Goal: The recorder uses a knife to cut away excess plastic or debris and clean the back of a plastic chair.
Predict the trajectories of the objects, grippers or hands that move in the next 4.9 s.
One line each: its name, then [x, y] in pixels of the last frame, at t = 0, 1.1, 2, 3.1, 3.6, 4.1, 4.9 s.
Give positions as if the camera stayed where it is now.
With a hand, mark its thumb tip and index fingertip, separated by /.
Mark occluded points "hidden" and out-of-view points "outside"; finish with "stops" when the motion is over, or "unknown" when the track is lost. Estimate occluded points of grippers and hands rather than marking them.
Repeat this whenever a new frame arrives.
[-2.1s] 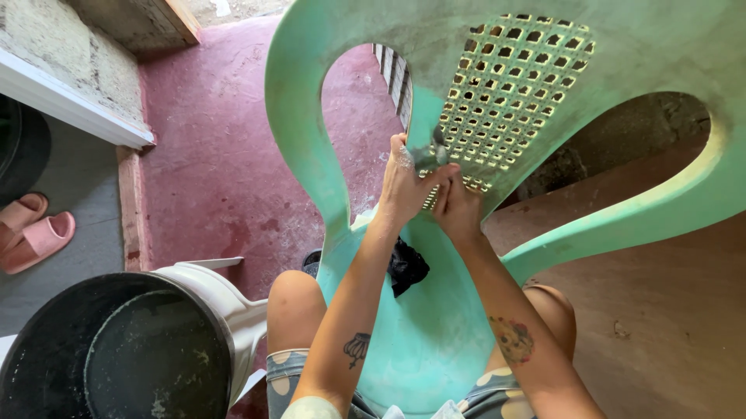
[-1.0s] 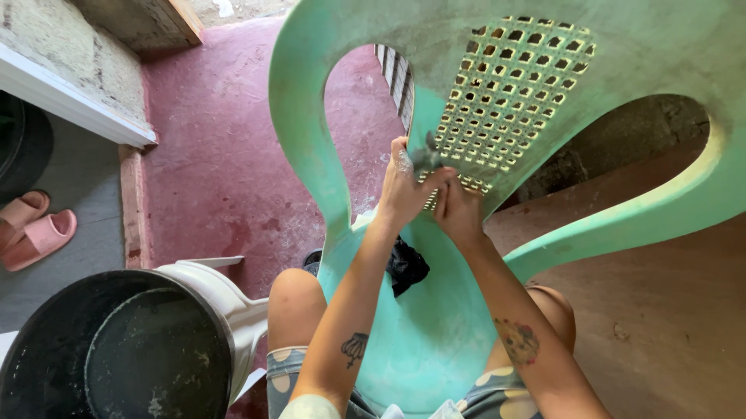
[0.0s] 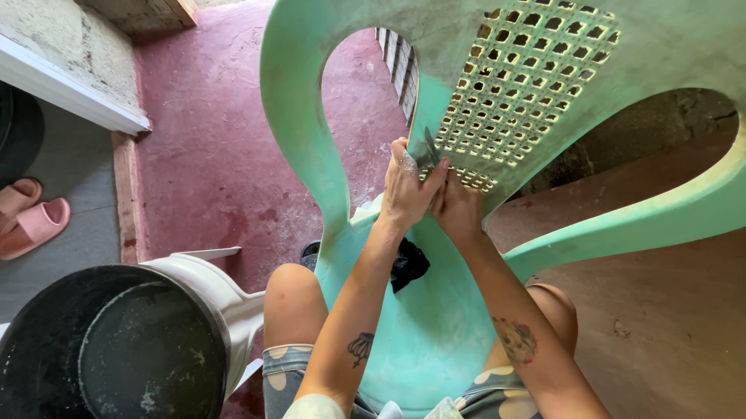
small metal knife: [434, 151] [432, 151] [435, 151] [422, 156] [415, 154] [433, 153] [431, 147]
left hand: [445, 161]/[416, 145] [441, 159]/[418, 148] [444, 161]/[417, 148] [429, 159]/[420, 145] [427, 158]/[417, 149] [440, 162]/[420, 147] [440, 157]/[425, 143]
right hand: [438, 178]/[442, 173] [432, 175]/[439, 178] [427, 179]/[436, 179] [424, 185]/[427, 180] [421, 185]/[424, 170] [422, 181]/[431, 174] [430, 179]/[434, 171]

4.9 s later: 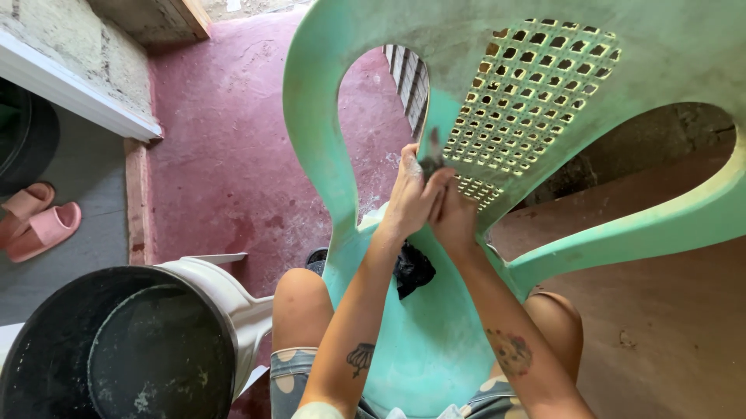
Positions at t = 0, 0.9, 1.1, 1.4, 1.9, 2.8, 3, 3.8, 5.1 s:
small metal knife: [435, 157] [451, 155] [454, 166] [447, 171] [442, 161] [445, 162] [431, 166] [445, 163] [445, 164]
left hand: [444, 166]/[430, 152] [452, 162]/[428, 133] [476, 188]/[420, 143] [472, 184]/[423, 152] [462, 169]/[429, 153] [458, 173]/[426, 155] [447, 167]/[424, 160] [458, 174]/[425, 157] [457, 175]/[425, 159]
right hand: [434, 187]/[437, 180] [445, 182]/[446, 176] [452, 192]/[453, 194] [447, 194]/[451, 193] [448, 188]/[450, 181] [443, 191]/[447, 185] [437, 193]/[439, 189] [441, 189]/[444, 181] [441, 188]/[446, 180]

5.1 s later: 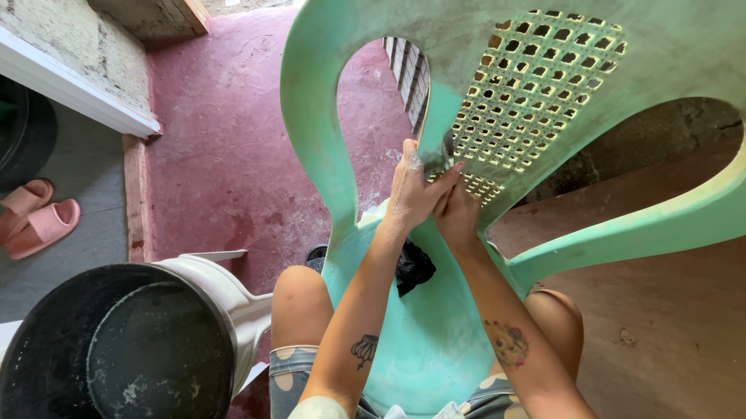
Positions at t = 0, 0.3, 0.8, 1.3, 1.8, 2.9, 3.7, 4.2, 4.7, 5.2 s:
small metal knife: [449, 155] [434, 156] [436, 157] [440, 155] [448, 153] [436, 161] [419, 157] [442, 161] stops
left hand: [460, 166]/[427, 150] [449, 161]/[426, 151] [452, 164]/[429, 148] [454, 165]/[427, 151] [460, 167]/[427, 149] [448, 170]/[425, 153] [433, 163]/[423, 154] [451, 173]/[425, 152] stops
right hand: [444, 179]/[449, 172] [438, 183]/[441, 176] [437, 184]/[442, 179] [441, 183]/[446, 168] [443, 182]/[449, 170] [436, 188]/[439, 185] [428, 188]/[433, 185] [438, 187]/[444, 182] [433, 186]/[438, 180] [423, 188]/[432, 177]

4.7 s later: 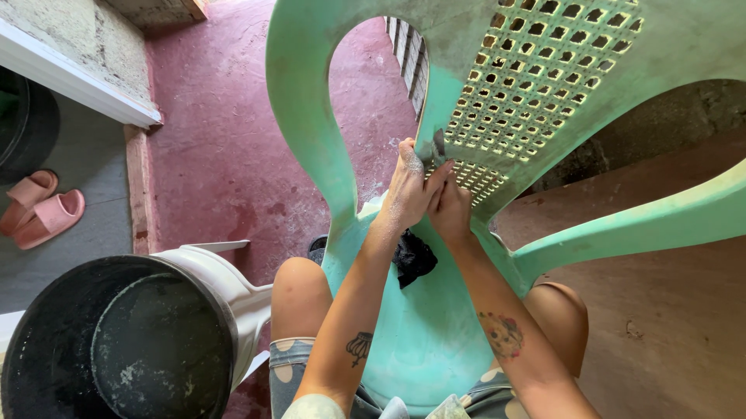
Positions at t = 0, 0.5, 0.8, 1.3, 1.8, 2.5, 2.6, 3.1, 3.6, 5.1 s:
small metal knife: [441, 152] [442, 151] [440, 150] [440, 152] [432, 153] [423, 153] [427, 153] [432, 153] [437, 154] [417, 153]
left hand: [448, 165]/[422, 136] [451, 161]/[419, 145] [447, 161]/[421, 145] [449, 161]/[423, 144] [438, 160]/[424, 147] [431, 157]/[421, 145] [433, 159]/[424, 143] [444, 165]/[424, 148] [446, 166]/[426, 145] [411, 152]/[424, 149]
right hand: [433, 178]/[439, 172] [423, 180]/[433, 168] [428, 177]/[433, 174] [422, 182]/[434, 172] [425, 181]/[429, 171] [425, 180]/[431, 175] [426, 179]/[431, 178] [427, 177]/[431, 175] [428, 178]/[434, 179] [418, 186]/[420, 186]

